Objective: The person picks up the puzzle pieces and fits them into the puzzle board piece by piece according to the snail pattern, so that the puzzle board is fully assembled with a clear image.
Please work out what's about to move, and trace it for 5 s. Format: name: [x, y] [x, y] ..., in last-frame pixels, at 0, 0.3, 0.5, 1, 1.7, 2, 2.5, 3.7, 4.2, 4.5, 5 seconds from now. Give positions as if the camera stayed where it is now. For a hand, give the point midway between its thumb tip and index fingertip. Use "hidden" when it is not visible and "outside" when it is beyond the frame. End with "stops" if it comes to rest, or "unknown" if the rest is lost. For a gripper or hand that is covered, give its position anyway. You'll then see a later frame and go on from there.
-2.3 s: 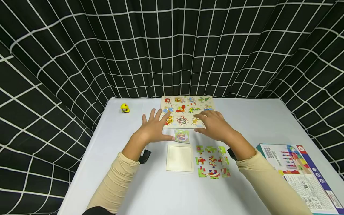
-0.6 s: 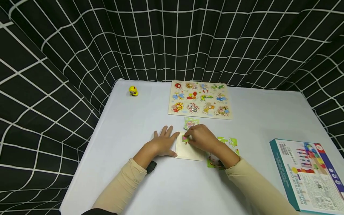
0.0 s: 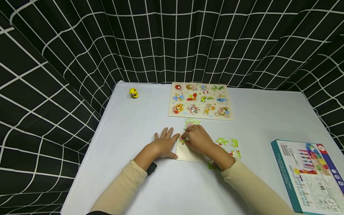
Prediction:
green edge puzzle piece: [223, 142] [223, 142] [222, 142] [221, 142] [205, 140] [192, 139] stops
green corner puzzle piece with white flowers: [234, 143] [234, 143] [234, 143] [234, 143] [234, 143] [234, 143] [234, 143] [235, 143] [223, 140] [200, 141] [197, 141]
right hand: [187, 141] [190, 142] [204, 137] [225, 144] [210, 141] [194, 142] [194, 143] [239, 144] [227, 141] [204, 142] [201, 143]

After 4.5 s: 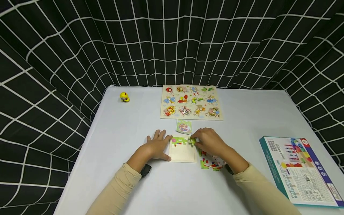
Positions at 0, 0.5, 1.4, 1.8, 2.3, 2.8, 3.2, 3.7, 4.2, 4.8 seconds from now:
green edge puzzle piece with red shell: [203, 153] [203, 153] [203, 152] [203, 153] [198, 150] [178, 149] [177, 148] stops
right hand: [196, 142] [193, 143] [206, 151] [206, 153] [201, 151] [182, 151] [180, 150] stops

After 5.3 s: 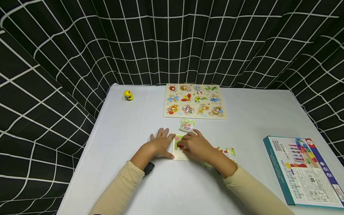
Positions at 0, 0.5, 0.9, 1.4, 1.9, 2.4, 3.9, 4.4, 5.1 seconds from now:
red snail shell center puzzle piece: hidden hidden [218, 152] [218, 153] [215, 152] [192, 148] [186, 147] stops
right hand: [184, 148] [210, 148] [222, 153] [223, 154] [219, 153] [197, 148] [197, 148] [228, 152] [232, 153]

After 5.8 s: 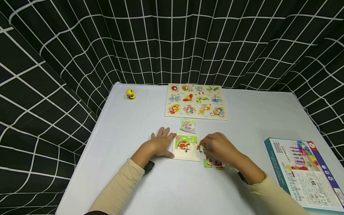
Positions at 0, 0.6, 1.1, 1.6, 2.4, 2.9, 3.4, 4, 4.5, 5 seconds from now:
green edge puzzle piece with red tab: [203, 148] [193, 146] stops
green corner puzzle piece with red tip: [207, 163] [207, 163] [207, 163] [207, 163] [207, 162] [190, 156] [179, 153] stops
right hand: [206, 150] [196, 149] [196, 149] [203, 154] [211, 164] [194, 157] [182, 154] [182, 154] [192, 157] [221, 166]

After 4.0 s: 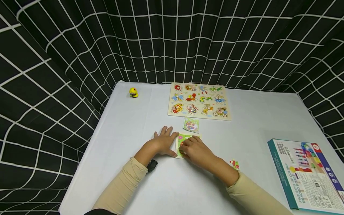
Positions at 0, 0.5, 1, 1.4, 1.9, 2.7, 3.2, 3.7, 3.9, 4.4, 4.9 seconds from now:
red and purple striped edge puzzle piece: hidden hidden [221, 164] [221, 165] [205, 157] [189, 153] stops
green and red corner puzzle piece: [235, 164] [235, 164] [235, 164] [235, 164] [235, 164] [235, 164] [235, 164] [235, 164] [235, 164] [235, 164] [226, 161]
right hand: [185, 154] [195, 156] [224, 166] [227, 167] [211, 159] [194, 157] [194, 158] [222, 161] [231, 164] [235, 166] [228, 163]

